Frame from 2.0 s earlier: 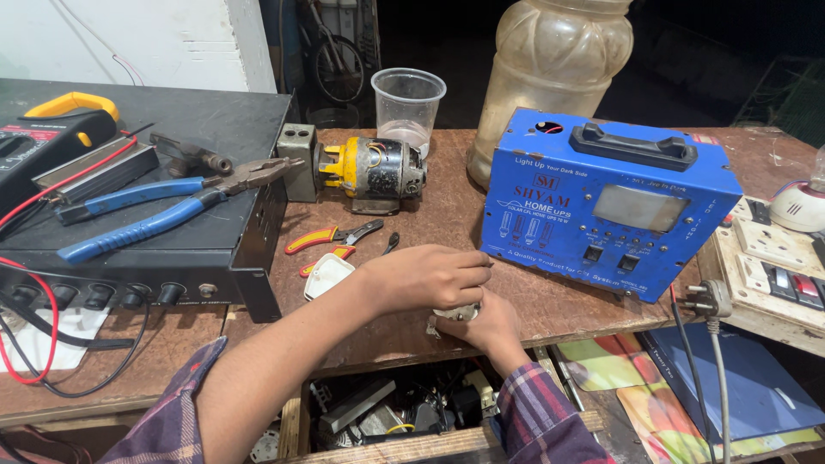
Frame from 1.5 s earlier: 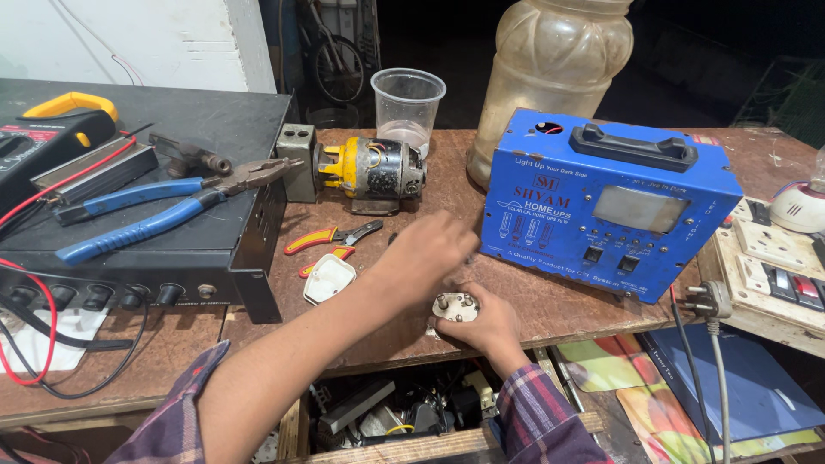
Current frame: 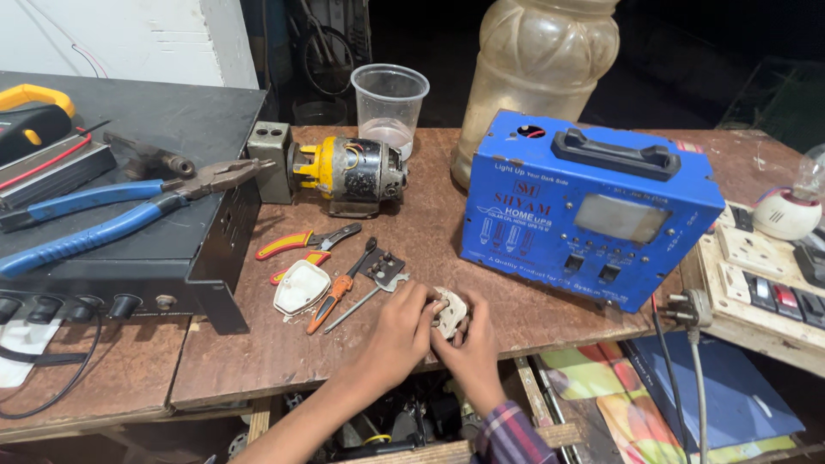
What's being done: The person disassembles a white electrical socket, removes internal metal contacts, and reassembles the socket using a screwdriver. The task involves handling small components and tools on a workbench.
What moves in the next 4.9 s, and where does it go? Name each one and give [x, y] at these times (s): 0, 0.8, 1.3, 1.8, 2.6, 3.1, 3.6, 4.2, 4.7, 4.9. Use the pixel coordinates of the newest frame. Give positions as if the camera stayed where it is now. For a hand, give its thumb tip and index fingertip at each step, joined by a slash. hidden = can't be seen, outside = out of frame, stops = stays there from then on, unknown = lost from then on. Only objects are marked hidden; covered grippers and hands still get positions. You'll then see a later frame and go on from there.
right hand: [432, 325]/[463, 286] [432, 330]/[450, 313] [434, 330]/[450, 308] [434, 329]/[453, 310] [436, 329]/[454, 309] [440, 331]/[457, 321] [445, 331]/[449, 301] [446, 335]/[446, 307] stops

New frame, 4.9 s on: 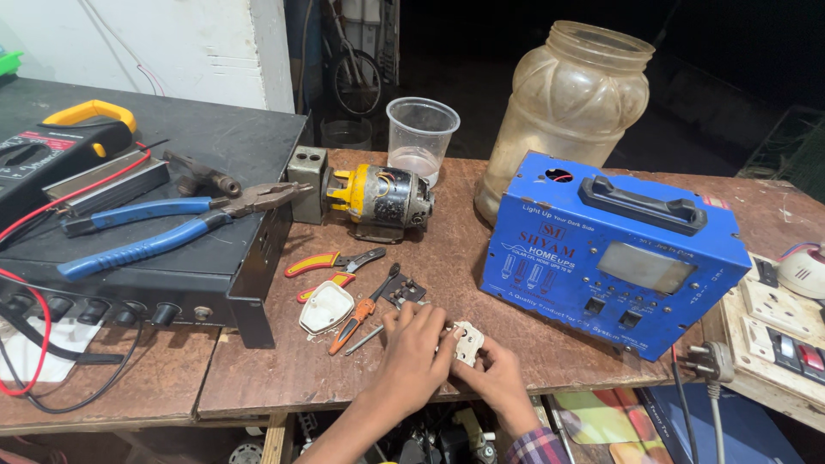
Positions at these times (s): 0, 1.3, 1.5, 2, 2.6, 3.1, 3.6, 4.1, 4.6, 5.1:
right hand: [454, 361]/[455, 339] [453, 361]/[456, 343] [456, 360]/[458, 341] [454, 363]/[457, 340] [455, 366]/[459, 341] [468, 351]/[463, 354] stops

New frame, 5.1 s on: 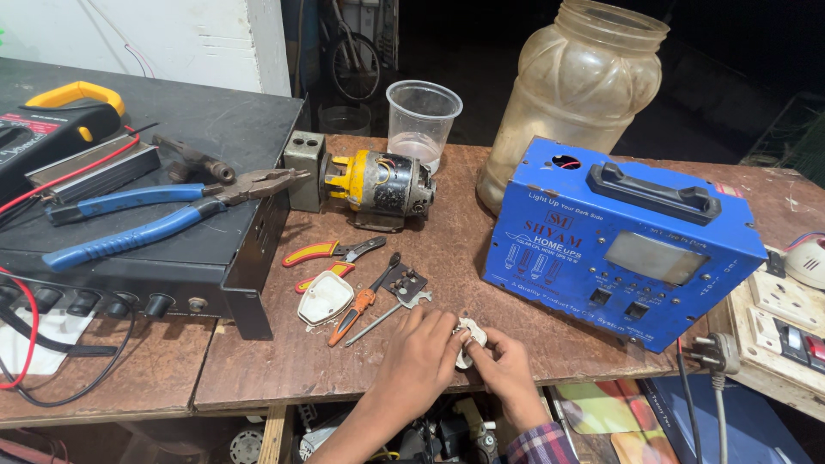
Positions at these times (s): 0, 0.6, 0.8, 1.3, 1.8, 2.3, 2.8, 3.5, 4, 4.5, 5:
white three-pin plug base: [468, 342] [461, 344] [465, 344] [468, 343] [465, 344] [465, 341] [463, 342] [444, 301] [450, 275] stops
small metal plug pin: hidden hidden hidden hidden hidden hidden hidden [488, 320] [483, 321] [475, 321] [467, 323]
left hand: [461, 337]/[452, 332] [441, 317]/[425, 318] [445, 320]/[433, 323] [445, 344]/[442, 333] [440, 343]/[440, 332] [440, 339]/[437, 329] [434, 342]/[434, 329] [415, 293]/[424, 274] [431, 257]/[444, 236] [433, 246]/[434, 234] [461, 316]/[455, 321]
right hand: [469, 341]/[462, 340] [471, 340]/[462, 342] [476, 340]/[467, 344] [495, 322]/[481, 352] [491, 337]/[470, 340] [478, 340]/[466, 337] [479, 339]/[469, 336] [493, 328]/[485, 324] [489, 331]/[483, 326] [480, 333]/[476, 321] [474, 334]/[469, 323]

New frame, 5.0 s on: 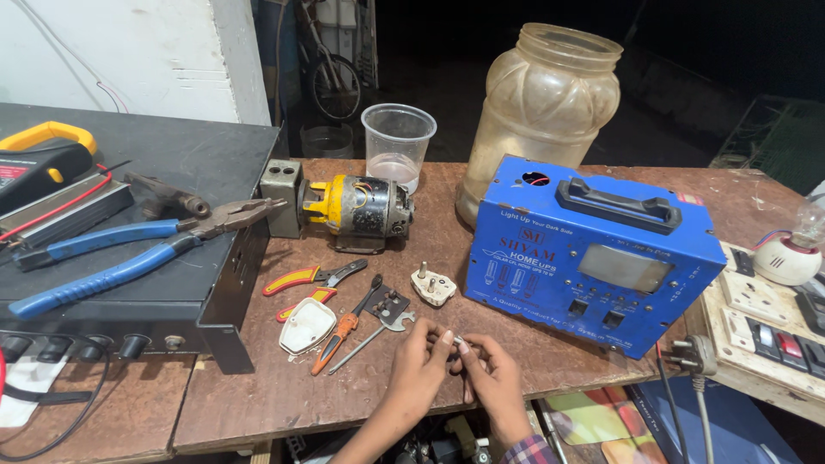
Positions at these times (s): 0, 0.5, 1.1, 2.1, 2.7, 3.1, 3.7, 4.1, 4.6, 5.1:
right hand: [464, 351]/[459, 340] [461, 352]/[459, 340] [462, 354]/[460, 342] [465, 351]/[458, 346] [466, 350]/[458, 348] [467, 348]/[456, 353] [474, 344]/[459, 358] [459, 356]/[464, 341] [463, 351]/[458, 350] [454, 358]/[461, 340]

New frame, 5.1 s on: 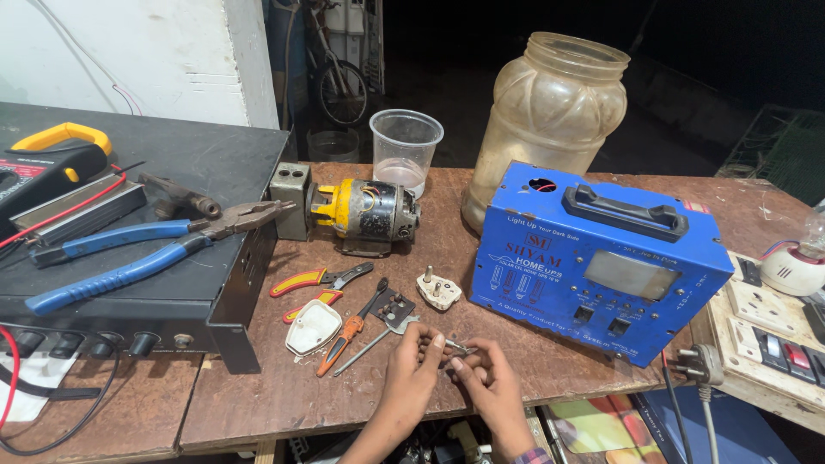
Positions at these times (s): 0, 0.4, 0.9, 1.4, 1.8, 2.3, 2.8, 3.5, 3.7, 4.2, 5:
right hand: [458, 363]/[464, 344] [466, 360]/[465, 341] [479, 348]/[461, 349] [464, 359]/[467, 344] [463, 356]/[464, 345] [481, 349]/[466, 359] [465, 356]/[459, 359] [467, 354]/[458, 366] [470, 353]/[459, 366] stops

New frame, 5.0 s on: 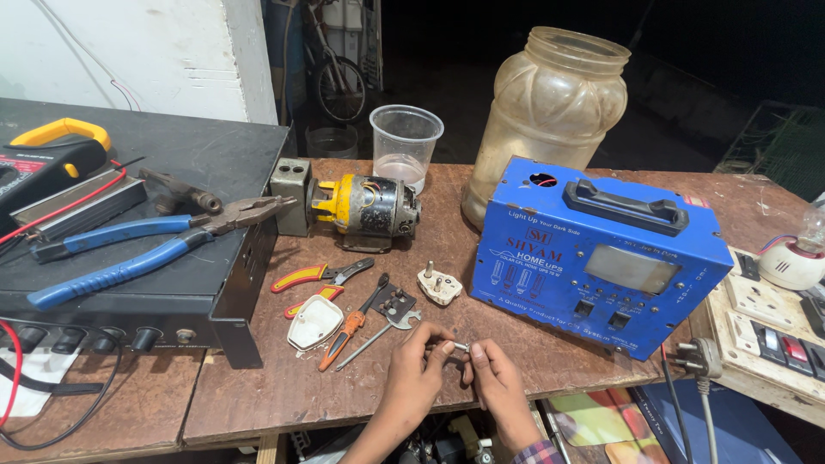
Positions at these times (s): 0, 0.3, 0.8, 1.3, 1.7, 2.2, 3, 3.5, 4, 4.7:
white three-pin plug base: [440, 287] [440, 287] [440, 287] [440, 287] [440, 287] [440, 287] [440, 287] [443, 291] [474, 316] [489, 330]
small metal plug pin: [460, 347] [458, 347] [461, 345] [460, 347] [461, 347] [463, 347] [485, 334] [480, 333] hidden hidden
left hand: [449, 344]/[447, 340] [449, 347]/[447, 342] [443, 349]/[442, 340] [448, 347]/[448, 341] [450, 345]/[443, 347] [449, 342]/[440, 348] [464, 320]/[464, 309] [419, 294]/[435, 277] [454, 326]/[463, 310] [477, 361]/[479, 332]
right hand: [476, 348]/[465, 362] [475, 349]/[464, 363] [477, 348]/[465, 364] [475, 349]/[463, 362] [470, 354]/[464, 354] [470, 356]/[469, 339] [517, 339]/[502, 333] [501, 338]/[484, 336] [485, 331]/[464, 338] [493, 340]/[479, 356]

